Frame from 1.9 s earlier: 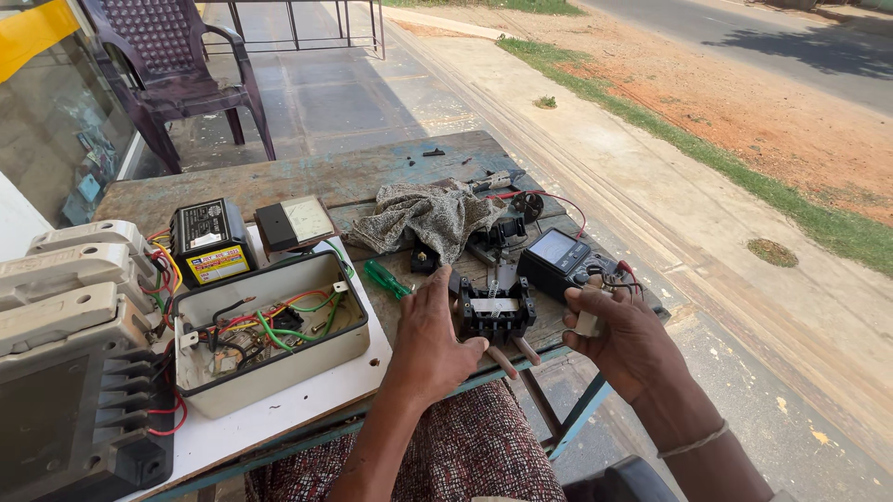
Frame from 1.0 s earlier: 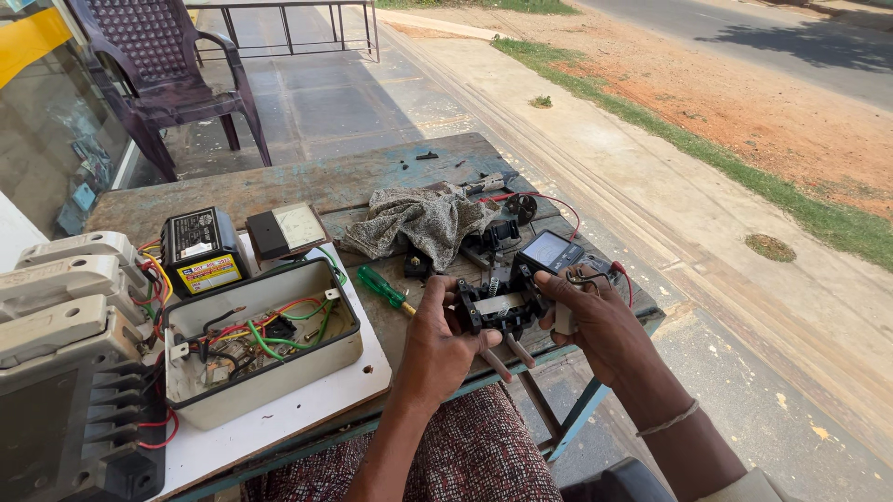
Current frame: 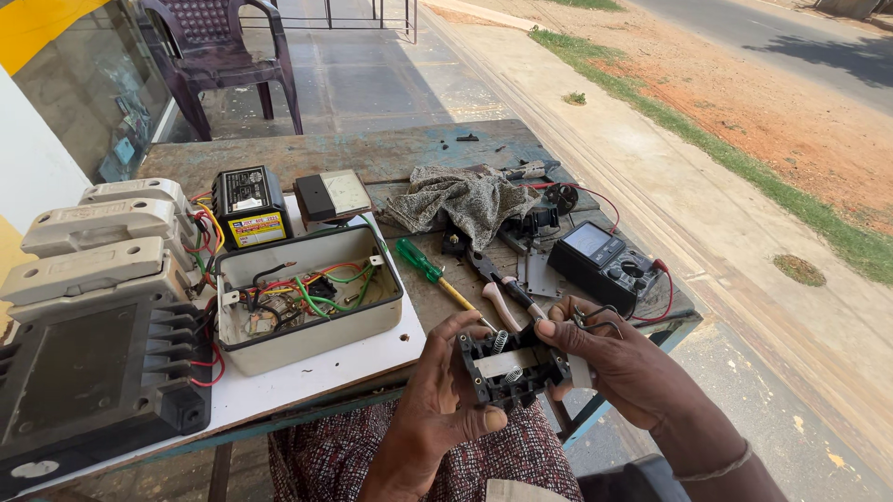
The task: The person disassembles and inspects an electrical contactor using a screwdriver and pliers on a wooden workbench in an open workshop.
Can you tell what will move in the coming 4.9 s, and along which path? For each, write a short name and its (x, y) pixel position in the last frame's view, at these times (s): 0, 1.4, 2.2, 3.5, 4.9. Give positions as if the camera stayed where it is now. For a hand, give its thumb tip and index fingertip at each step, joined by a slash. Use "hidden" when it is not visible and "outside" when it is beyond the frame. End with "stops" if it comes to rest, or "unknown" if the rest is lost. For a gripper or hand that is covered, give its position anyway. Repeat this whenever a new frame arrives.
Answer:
black contactor housing: (512, 367) (468, 391) (492, 403) (481, 402) (480, 392)
white contactor coil with wire leads: (578, 363) (546, 354) (512, 335) (505, 339) (541, 312)
left hand: (505, 412)/(474, 319) (411, 361)/(467, 352) (428, 365)/(494, 357) (424, 367)/(485, 355) (425, 362)/(475, 351)
right hand: (548, 321)/(545, 325) (573, 310)/(534, 319) (537, 300)/(522, 312) (528, 327)/(520, 317) (572, 303)/(551, 300)

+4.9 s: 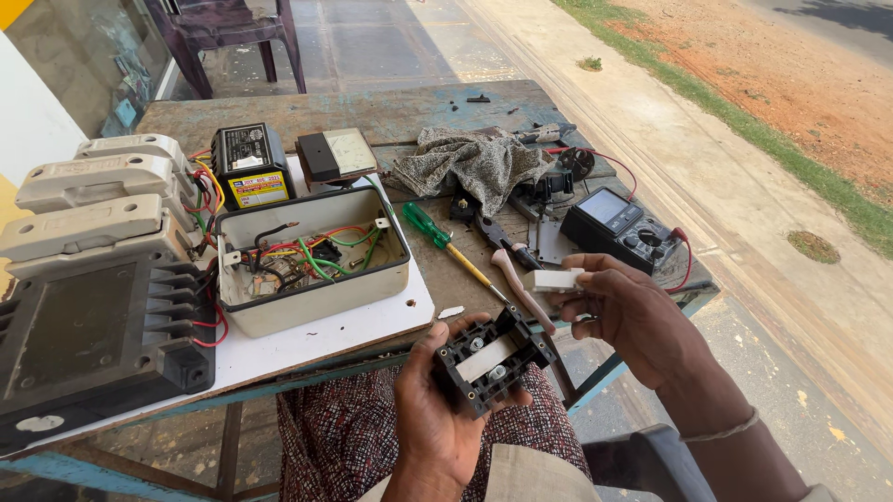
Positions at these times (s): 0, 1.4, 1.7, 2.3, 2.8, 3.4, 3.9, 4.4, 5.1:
black contactor housing: (490, 361) (457, 343) (462, 345) stops
white contactor coil with wire leads: (554, 282) (513, 328) (502, 313) (483, 307) (479, 310) (479, 312) (477, 313) (479, 314) (475, 321)
left hand: (433, 329)/(485, 320) (405, 330)/(443, 311) (406, 330)/(444, 311) (410, 326)/(447, 309) (412, 324)/(448, 310) (414, 327)/(447, 313) (411, 329)/(443, 316) (410, 328)/(446, 316) (414, 333)/(437, 316)
right hand: (588, 272)/(565, 269) (542, 340)/(520, 316) (522, 323)/(508, 301) (505, 312)/(499, 292) (498, 314)/(495, 297) (500, 323)/(495, 302) (501, 322)/(494, 308) (504, 322)/(497, 308) (492, 345)/(488, 314)

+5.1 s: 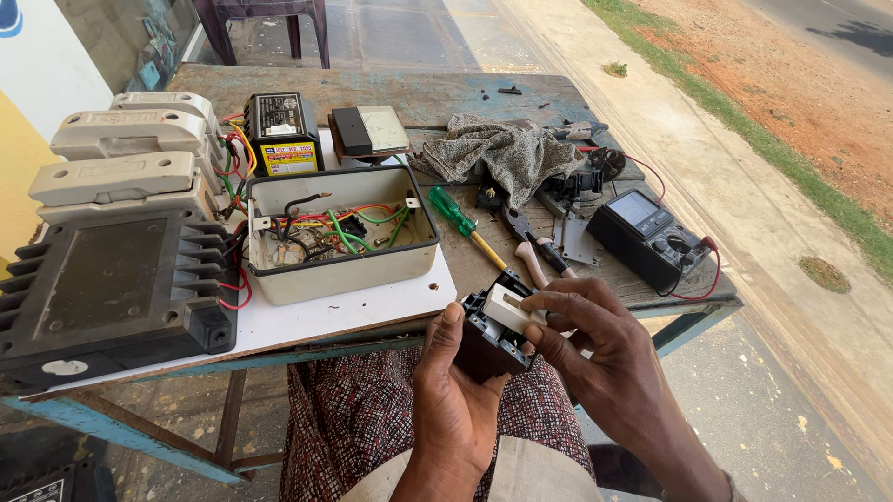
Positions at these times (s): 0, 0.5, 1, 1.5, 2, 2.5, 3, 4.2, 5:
black contactor housing: (494, 336) (498, 333) (501, 336) (497, 344) (483, 341) (480, 343) (497, 345) (500, 354) (472, 355)
white contactor coil with wire leads: (509, 310) (511, 321) (512, 333) (503, 341) (486, 340) (482, 343) (510, 348) (504, 362) (474, 351)
left hand: (446, 315)/(465, 303) (458, 322)/(467, 303) (469, 324)/(460, 294) (494, 333)/(469, 298) (463, 331)/(459, 301) (462, 340)/(452, 297) (499, 351)/(475, 298) (492, 366)/(488, 307) (446, 344)/(502, 327)
right hand: (527, 335)/(522, 304) (522, 363)/(521, 326) (518, 379)/(519, 339) (523, 390)/(512, 348) (519, 381)/(534, 307) (514, 359)/(515, 304) (529, 353)/(512, 298) (521, 382)/(514, 302) (530, 351)/(522, 323)

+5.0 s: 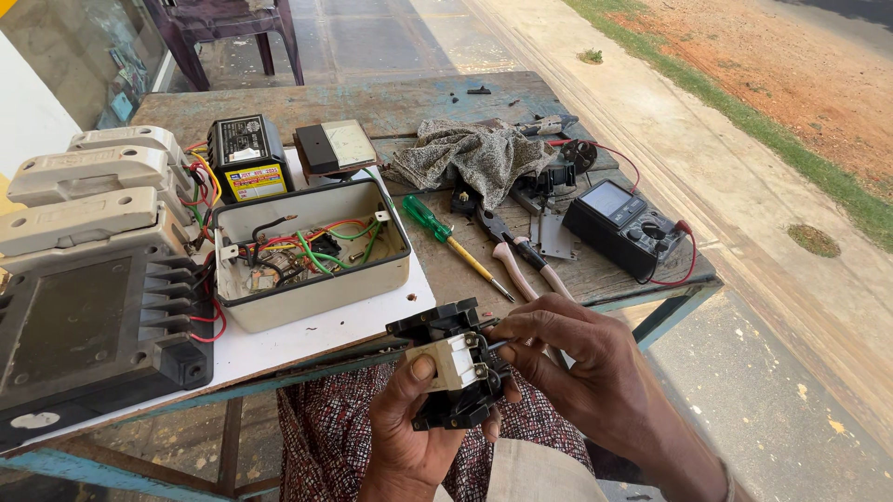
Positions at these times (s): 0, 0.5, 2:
left hand: (419, 359)/(477, 334) (420, 357)/(475, 339) (427, 347)/(451, 328)

